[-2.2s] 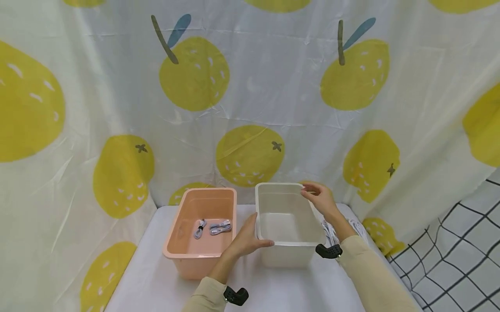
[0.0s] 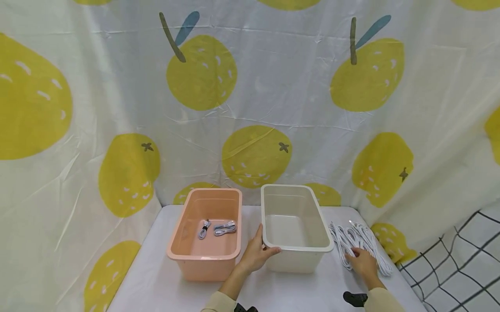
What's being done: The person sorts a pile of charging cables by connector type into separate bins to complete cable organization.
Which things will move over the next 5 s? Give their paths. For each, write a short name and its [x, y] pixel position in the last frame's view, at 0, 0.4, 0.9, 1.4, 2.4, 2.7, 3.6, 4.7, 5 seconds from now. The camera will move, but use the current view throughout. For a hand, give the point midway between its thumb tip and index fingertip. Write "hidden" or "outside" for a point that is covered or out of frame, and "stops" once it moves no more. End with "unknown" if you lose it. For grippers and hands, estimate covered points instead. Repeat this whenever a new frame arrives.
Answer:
long white bundled cable: [342, 247] [343, 246] [344, 239] [346, 228] [342, 206] [334, 202] [310, 197] [298, 199] [294, 201]
right hand: [357, 254] [359, 252] [364, 246] [368, 238] [364, 213] [356, 208] [330, 200] [317, 201] [313, 203]

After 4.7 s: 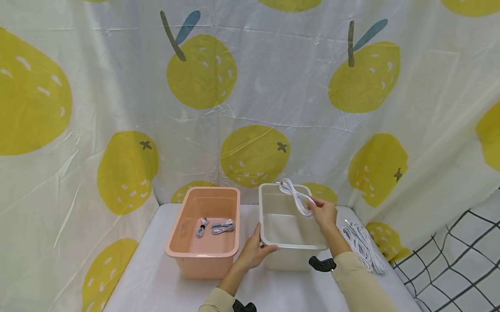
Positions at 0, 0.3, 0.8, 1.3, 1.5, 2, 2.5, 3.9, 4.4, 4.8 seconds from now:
long white bundled cable: [296, 197] [293, 199] [287, 202] [279, 230] stops
right hand: [315, 200] [310, 202] [302, 204] [287, 211] [289, 211] [293, 207] [299, 205] [341, 212] [354, 224] [361, 234]

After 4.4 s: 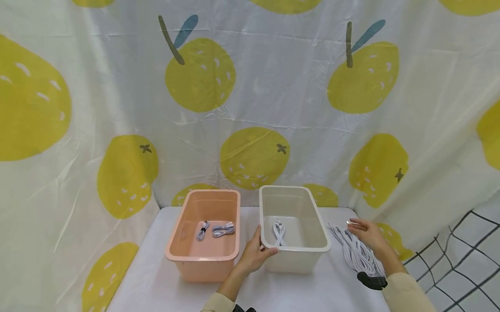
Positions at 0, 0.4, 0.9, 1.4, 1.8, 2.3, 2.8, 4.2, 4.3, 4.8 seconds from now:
long white bundled cable: [362, 250] [362, 250] [362, 250] [362, 250] [362, 250] [357, 244] [358, 243] [351, 215] [350, 214] [339, 204]
right hand: [355, 225] [363, 236] [367, 254] [364, 263] [360, 259] [367, 257] [369, 254] [363, 226] [362, 223] [351, 214]

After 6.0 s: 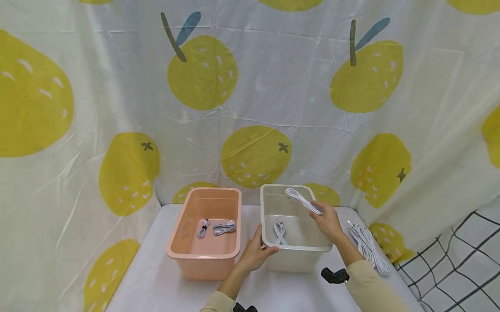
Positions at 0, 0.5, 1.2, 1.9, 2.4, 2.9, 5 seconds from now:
long white bundled cable: [304, 201] [289, 203] [271, 229] stops
right hand: [317, 208] [301, 209] [289, 209] [300, 207] [310, 206] [323, 205] unknown

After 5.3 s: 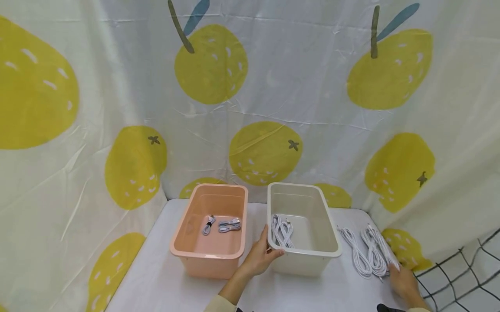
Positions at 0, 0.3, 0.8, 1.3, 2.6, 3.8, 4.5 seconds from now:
long white bundled cable: [384, 248] [386, 246] [384, 238] [379, 225] [342, 202] [292, 231] [292, 231]
right hand: [402, 271] [406, 261] [400, 253] [396, 241] [359, 215] [318, 210] [322, 211]

